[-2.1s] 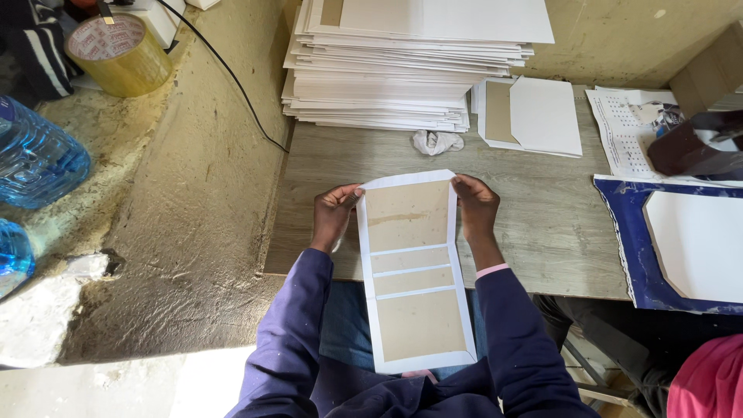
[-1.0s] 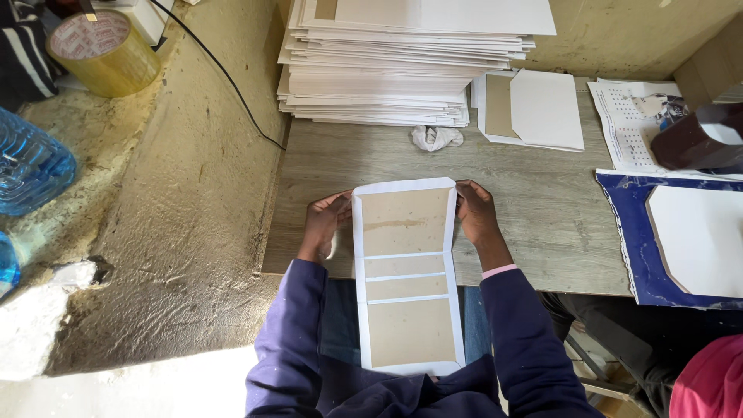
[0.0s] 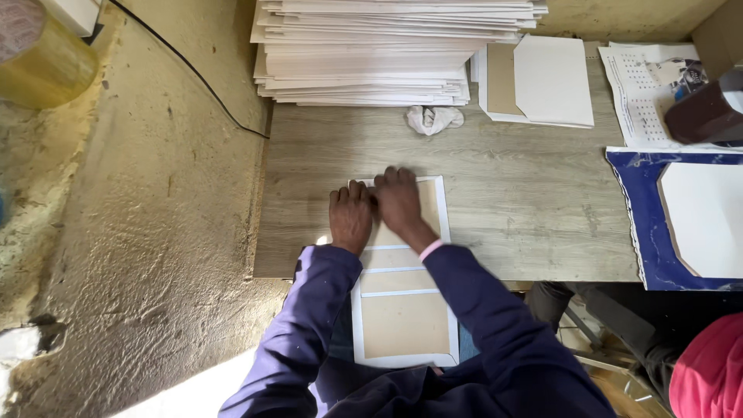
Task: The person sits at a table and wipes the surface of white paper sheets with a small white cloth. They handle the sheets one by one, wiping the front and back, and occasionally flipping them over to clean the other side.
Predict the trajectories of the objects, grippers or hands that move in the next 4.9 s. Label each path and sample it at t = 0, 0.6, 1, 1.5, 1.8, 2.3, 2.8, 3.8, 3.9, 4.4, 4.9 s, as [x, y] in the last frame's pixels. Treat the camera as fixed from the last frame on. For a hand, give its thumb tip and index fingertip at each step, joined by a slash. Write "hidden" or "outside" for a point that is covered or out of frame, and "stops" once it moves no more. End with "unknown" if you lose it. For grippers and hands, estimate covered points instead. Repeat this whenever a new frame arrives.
white paper-covered cardboard cover: [397, 269] [403, 270] [401, 267] [401, 266] [401, 266] [398, 270] [399, 249] [394, 201] stops
small white cloth: [434, 120] [434, 120] [403, 130] [397, 170] [354, 163] [487, 175] [494, 177] [410, 185] [399, 153] [412, 215] [459, 158]
left hand: [364, 198]/[363, 190] [371, 193]/[374, 177] [370, 196]/[377, 189] [370, 198]/[375, 191] [379, 206]/[381, 202] [337, 255]/[330, 284] [385, 216]/[380, 230] [385, 203]/[372, 179] stops
right hand: [373, 194]/[377, 187] [385, 193]/[413, 180] [392, 148]/[394, 141] [391, 196]/[396, 192] [347, 184]/[350, 178] [481, 193]/[482, 190] [489, 193]/[489, 194] [424, 179]/[427, 180] [414, 152]/[417, 155] [424, 205]/[427, 207] [473, 160]/[483, 159]

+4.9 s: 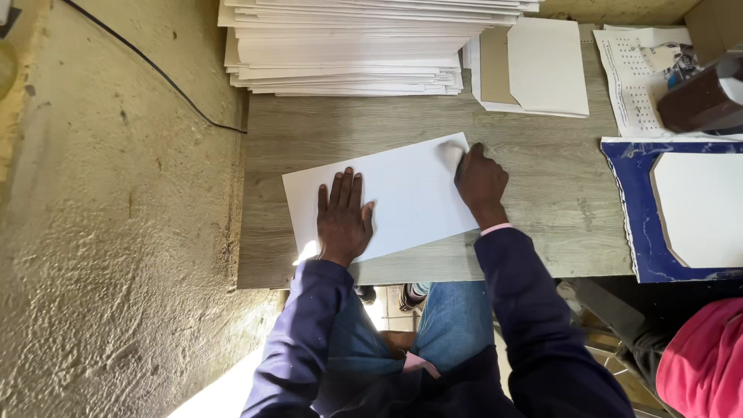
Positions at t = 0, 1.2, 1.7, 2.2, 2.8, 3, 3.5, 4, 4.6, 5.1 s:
small white cloth: [453, 156] [397, 240] [379, 187] [357, 172] [385, 192] [402, 169] [356, 171] [430, 236] [312, 236] [349, 254]
left hand: [373, 202]/[359, 175] [350, 204]/[339, 180] [352, 205]/[340, 180] [348, 205]/[342, 179] [349, 206]/[344, 180] [347, 206]/[342, 181] [352, 207]/[340, 183] [383, 213]/[365, 188] [410, 243]/[399, 209] [328, 215]/[313, 191]
right hand: [467, 157]/[477, 156] [390, 238]/[394, 230] [383, 177]/[390, 177] [356, 161]/[366, 158] [397, 186]/[401, 190] [412, 160]/[418, 161] [361, 161]/[367, 159] [431, 228]/[441, 226] [301, 223]/[305, 211] [360, 251]/[366, 254]

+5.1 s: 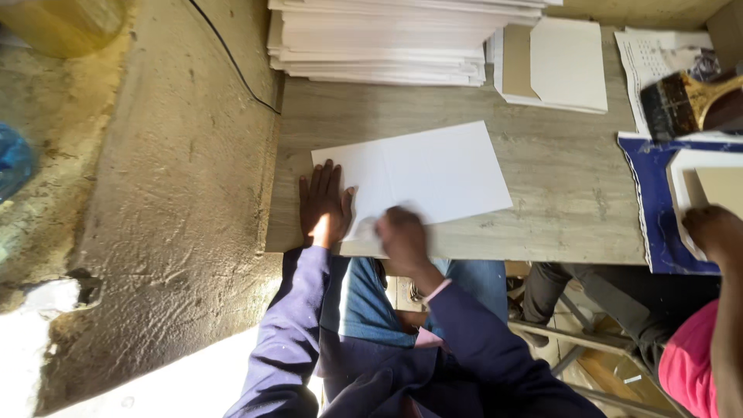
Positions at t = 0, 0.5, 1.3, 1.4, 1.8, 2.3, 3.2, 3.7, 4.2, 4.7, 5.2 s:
white paper-covered cardboard cover: [410, 182] [416, 181] [418, 187] [415, 189] [412, 213] [496, 113] outside stops
small white cloth: [369, 229] [468, 135] [309, 190] [312, 193] [315, 201] [319, 201] [325, 199] [326, 200] [366, 187] [407, 164] [407, 164]
white paper-covered cardboard cover with cut corners: [550, 64] [550, 64] [550, 64] [550, 64] [550, 64] [550, 64] [550, 64] [552, 72] [521, 190] [467, 248] [428, 265]
left hand: [352, 189]/[338, 167] [354, 190]/[339, 170] [300, 186]/[295, 181] [305, 187]/[301, 184] [302, 196]/[301, 189] [308, 196]/[306, 191] [316, 193]/[313, 187] [317, 194]/[315, 187] [359, 182]/[357, 177] [406, 274]/[400, 296] [407, 269]/[404, 255]
right hand: [380, 226]/[385, 229] [479, 127]/[490, 131] [393, 273]/[394, 248] [385, 279]/[395, 248] [383, 275]/[383, 250] [620, 88]/[606, 131] [588, 60]/[625, 63] [584, 77]/[586, 92] [572, 213]/[565, 217] [522, 255]/[516, 242] [486, 240]/[480, 225]

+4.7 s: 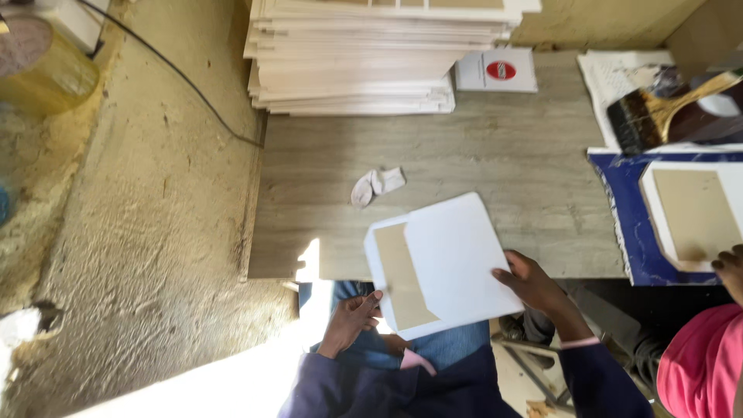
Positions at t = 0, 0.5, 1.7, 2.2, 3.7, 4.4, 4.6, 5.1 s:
small white cloth: [376, 185] [376, 185] [403, 143] [413, 126] stops
white paper-covered cardboard cover with cut corners: [441, 265] [400, 283] [397, 274] [395, 261] [394, 237] stops
left hand: [381, 292]/[377, 314] [373, 285]/[372, 273] [394, 176]/[388, 152] [325, 227]/[315, 217] [396, 210]/[401, 196] [362, 213]/[354, 196] [357, 210]/[355, 196] [348, 208]/[345, 180]
right hand: [494, 269]/[490, 257] [456, 256]/[451, 242] [467, 227]/[461, 217] [470, 213]/[469, 206] [402, 212]/[408, 183] [407, 216]/[417, 190] [414, 219]/[420, 197] [427, 213]/[449, 200]

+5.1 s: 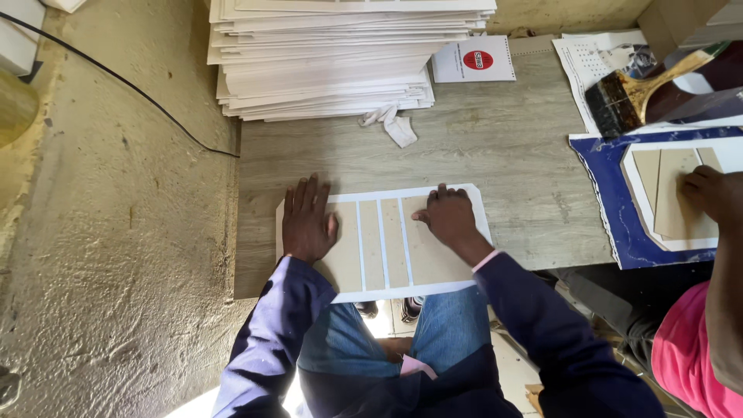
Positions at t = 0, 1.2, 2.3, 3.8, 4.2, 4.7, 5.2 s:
small white cloth: [392, 125] [358, 163] [289, 146] stops
white paper-covered cardboard cover with cut corners: [383, 243] [384, 245] [412, 272] [385, 231] stops
left hand: [333, 216]/[327, 186] [326, 211]/[325, 206] [352, 243]/[348, 239] [369, 208]/[373, 191] [367, 208]/[362, 186] [328, 205]/[322, 191] [331, 203]/[326, 186]
right hand: [414, 212]/[435, 196] [346, 195]/[352, 185] [343, 245]/[330, 205] [381, 197]/[376, 182] [377, 194]/[398, 171] [406, 208]/[416, 180] [361, 170]/[360, 165]

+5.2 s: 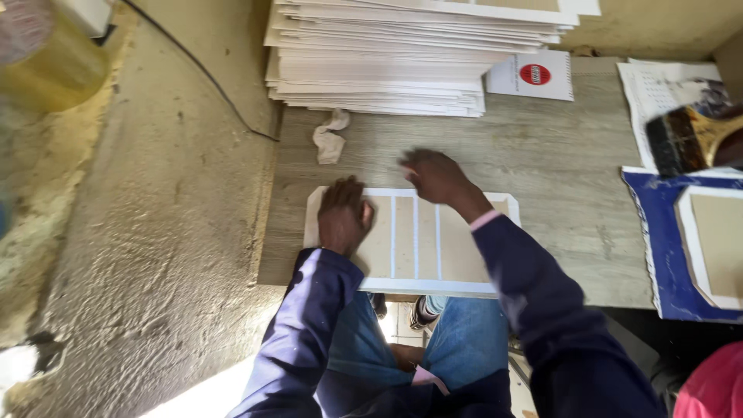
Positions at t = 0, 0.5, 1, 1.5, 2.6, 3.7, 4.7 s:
small white cloth: [330, 137] [414, 161] [438, 161] [386, 154] [403, 134] stops
white paper-covered cardboard cover with cut corners: [414, 239] [414, 239] [413, 241] [415, 242] [406, 271] [412, 274] [415, 278]
left hand: [366, 204]/[363, 185] [358, 201]/[360, 191] [358, 202]/[359, 193] [374, 217]/[372, 214] [369, 220]/[317, 191] [352, 175]/[352, 165] [360, 186]/[366, 177]
right hand: [401, 174]/[400, 168] [430, 189]/[434, 192] [425, 201]/[438, 197] [371, 194]/[380, 187] [442, 213]/[437, 206] [464, 165]/[464, 162] [478, 170]/[475, 177]

